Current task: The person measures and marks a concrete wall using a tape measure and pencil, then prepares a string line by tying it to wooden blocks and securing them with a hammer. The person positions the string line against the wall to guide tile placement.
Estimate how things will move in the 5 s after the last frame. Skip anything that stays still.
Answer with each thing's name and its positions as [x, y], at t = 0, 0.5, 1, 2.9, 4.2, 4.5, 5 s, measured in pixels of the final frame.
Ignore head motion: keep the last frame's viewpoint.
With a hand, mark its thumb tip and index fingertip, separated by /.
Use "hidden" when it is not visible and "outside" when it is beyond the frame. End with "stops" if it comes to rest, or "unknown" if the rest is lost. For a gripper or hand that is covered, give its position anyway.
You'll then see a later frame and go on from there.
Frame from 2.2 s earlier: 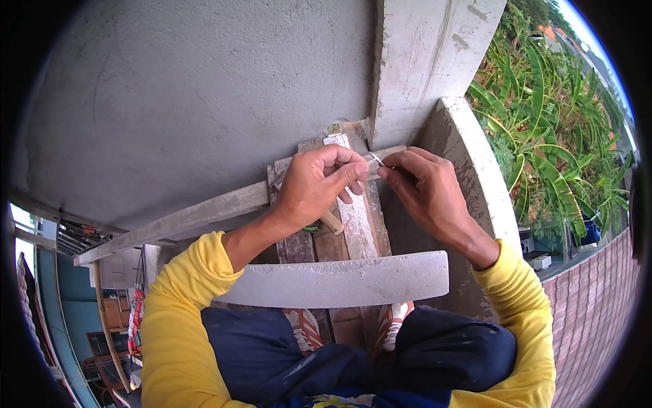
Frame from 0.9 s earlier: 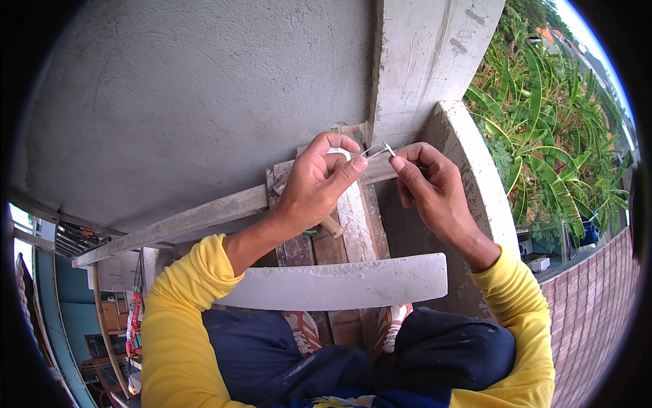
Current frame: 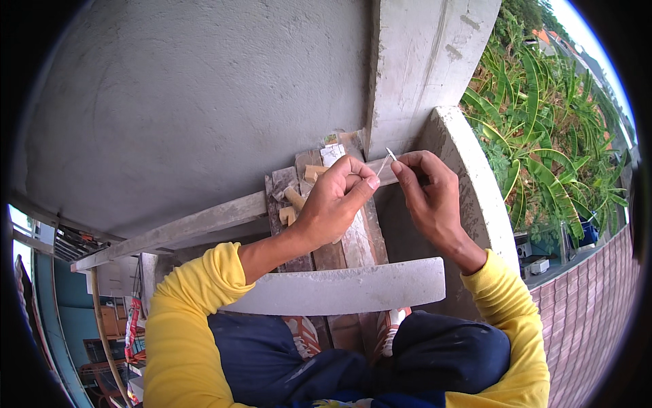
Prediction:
claw hammer: hidden hidden hidden hidden hidden [527, 271] [491, 149]
long steel nail: hidden hidden hidden hidden [377, 137] [421, 104] [448, 75]
thin white string line: [383, 166] [382, 195] [378, 152] hidden hidden hidden [430, 138]
left hand: [375, 181]/[374, 180] [370, 157]/[382, 146] [374, 158]/[378, 162] unknown
right hand: [398, 169]/[403, 166] [391, 172]/[395, 167] [390, 173]/[395, 169] [455, 361]/[454, 371] [445, 400]/[451, 399] [517, 279]/[513, 280] [477, 146]/[475, 148]

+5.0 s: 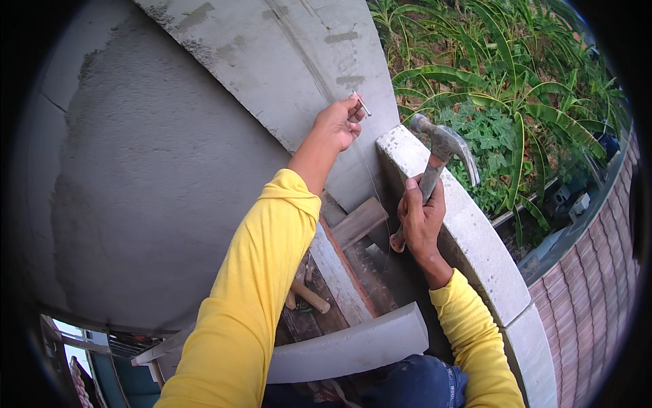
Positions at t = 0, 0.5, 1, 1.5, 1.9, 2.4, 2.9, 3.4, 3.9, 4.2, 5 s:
claw hammer: [432, 173] [414, 171] [406, 172] [391, 154] [386, 150] [384, 152] [373, 135] [384, 160] [404, 159] [401, 152] [377, 131]
long steel nail: [363, 105] [363, 102] [362, 102] [361, 96] stops
thin white string line: [373, 184] [369, 170] [367, 173] [376, 209] [383, 238] [383, 237] [384, 237] [386, 238] [369, 172] [363, 174] [378, 230]
right hand: [411, 182]/[412, 183] [392, 180]/[396, 184] [388, 181]/[392, 181] [374, 151]/[378, 151] [374, 153]/[376, 151] [370, 153]/[375, 154] [371, 144]/[374, 144] [369, 152]/[375, 152] [386, 160]/[388, 158] [382, 158]/[387, 153] [373, 146]/[375, 147]

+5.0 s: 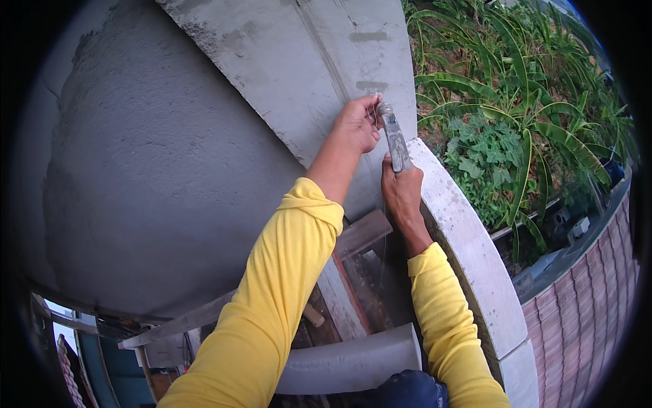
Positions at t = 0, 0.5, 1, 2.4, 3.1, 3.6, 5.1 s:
claw hammer: [395, 145] [417, 185] [447, 196] [500, 248] [567, 318] [589, 357] [503, 308]
long steel nail: [380, 100] [384, 113] [389, 126] hidden hidden hidden hidden
notched wooden line block: hidden hidden hidden [297, 255] [301, 251] [264, 234] [228, 256]
thin white string line: [384, 250] [396, 170] [386, 273] [397, 297] [412, 309] [388, 327] [344, 346]
left hand: [375, 96]/[379, 99] [390, 124]/[395, 126] [388, 112]/[392, 110] [271, 270]/[272, 270] [298, 258]/[297, 241] [258, 229]/[270, 229] [211, 228]/[252, 224]
right hand: [389, 160]/[391, 161] [398, 180]/[392, 181] [426, 186]/[422, 189] [484, 236]/[478, 233] [565, 311]/[556, 313] [605, 340]/[598, 334] [468, 320]/[475, 307]

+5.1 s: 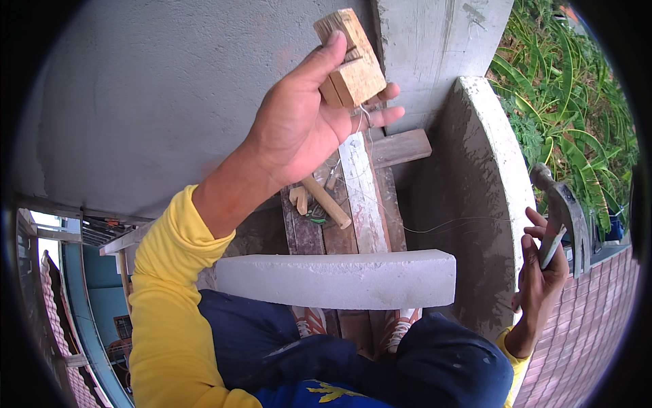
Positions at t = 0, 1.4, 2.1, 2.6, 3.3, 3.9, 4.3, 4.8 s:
claw hammer: [555, 235] [440, 178] [547, 190] [374, 194] [314, 208] [324, 229] [337, 218] [357, 209]
notched wooden line block: [349, 59] [382, 136] [273, 173] [283, 166] [278, 166] [263, 184] [257, 185] [264, 157]
wooden-handled mallet: [321, 197] [321, 197] [321, 197] [321, 197] [303, 182] [290, 198] [293, 185] [300, 181]
thin white string line: [428, 228] [388, 207] [385, 211] [332, 176] [325, 172] [316, 190] [313, 177] [312, 166]
left hand: [321, 33]/[368, 49] [368, 99]/[387, 118] [285, 171]/[283, 171] [291, 175]/[286, 164] [290, 160]/[291, 155] [279, 178]/[287, 175] [269, 170]/[286, 165] [272, 140]/[286, 139]
right hand: [526, 239]/[528, 230] [398, 184]/[398, 199] [525, 169]/[512, 177] [372, 210]/[387, 206] [328, 229]/[324, 221] [343, 243]/[331, 235] [347, 238]/[338, 230] [359, 238]/[354, 229]

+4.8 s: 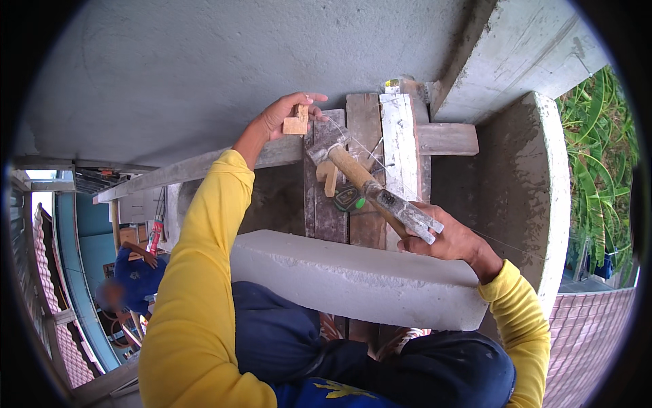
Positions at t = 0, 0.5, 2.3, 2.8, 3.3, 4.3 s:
claw hammer: [410, 215] [370, 178] hidden [607, 300] hidden [518, 226]
small nail tied to string: hidden hidden hidden [502, 269] [494, 245] [479, 210]
notched wooden line block: [296, 120] [300, 66] [350, 205] [372, 235] stops
wooden-handled mallet: [351, 169] [333, 154] [392, 217] stops
thin white string line: [351, 141] [359, 77] [495, 232] [518, 258] [507, 197] [459, 210]
left hand: [309, 100]/[325, 102] [294, 30]/[337, 32] [370, 210]/[367, 194] [433, 230]/[437, 210] [440, 199]/[437, 208] [423, 192]/[420, 158]
right hand: [406, 250]/[402, 238] [378, 208]/[378, 198] unknown

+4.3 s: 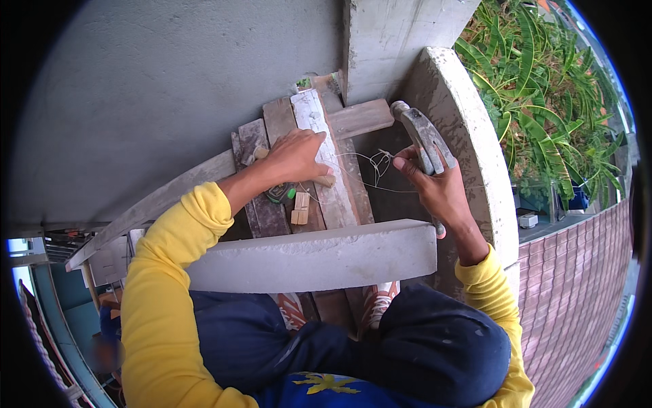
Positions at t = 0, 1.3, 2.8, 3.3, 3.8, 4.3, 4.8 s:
claw hammer: [429, 155] [434, 147] [429, 128] [453, 135] [486, 138] [501, 142] [567, 206]
small nail tied to string: [385, 153] [396, 147] [403, 118] [352, 109] [420, 155] [431, 153] [491, 170]
thin white string line: [372, 163] [391, 148] [382, 141] [399, 118] [406, 162] [413, 158] [462, 158]
left hand: [338, 160]/[330, 134] [391, 158]/[391, 156] [384, 110]/[396, 110] [294, 86]/[298, 85] [287, 135]/[283, 127] [301, 139]/[292, 140] [418, 159]/[425, 169]
right hand: [397, 162]/[403, 159] [407, 154]/[410, 153] [406, 127]/[401, 121] [422, 124]/[436, 116] [461, 124]/[476, 118] [476, 125]/[491, 120] [555, 183]/[564, 192]

